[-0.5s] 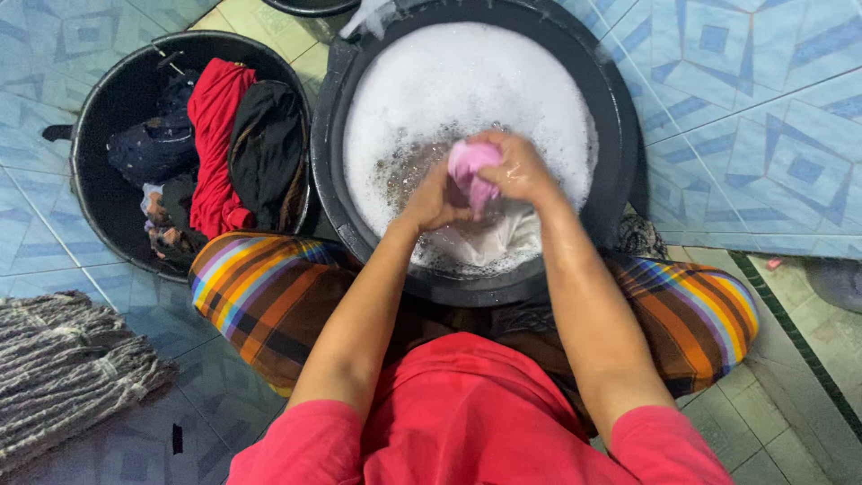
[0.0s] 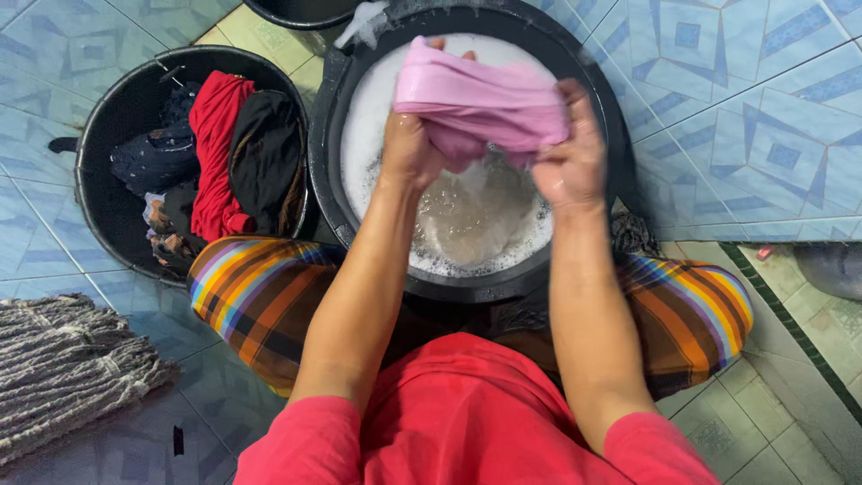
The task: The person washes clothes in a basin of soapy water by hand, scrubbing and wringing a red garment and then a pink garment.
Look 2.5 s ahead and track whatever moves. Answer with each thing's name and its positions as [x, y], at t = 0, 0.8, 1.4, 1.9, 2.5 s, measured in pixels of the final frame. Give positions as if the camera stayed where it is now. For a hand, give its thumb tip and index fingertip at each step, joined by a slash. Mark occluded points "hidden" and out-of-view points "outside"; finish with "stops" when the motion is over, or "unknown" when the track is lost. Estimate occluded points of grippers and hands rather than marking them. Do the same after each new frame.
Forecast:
pink garment: [480, 106] [507, 165] [452, 147] [483, 184] [472, 160]
left hand: [417, 74]/[443, 51] [466, 207]/[449, 144] [442, 133]/[447, 116] [501, 197]/[486, 141] [484, 170]/[452, 142]
right hand: [545, 149]/[562, 82] [527, 181]/[505, 141] [502, 154]/[486, 121] [513, 154]/[457, 143] [492, 151]/[481, 139]

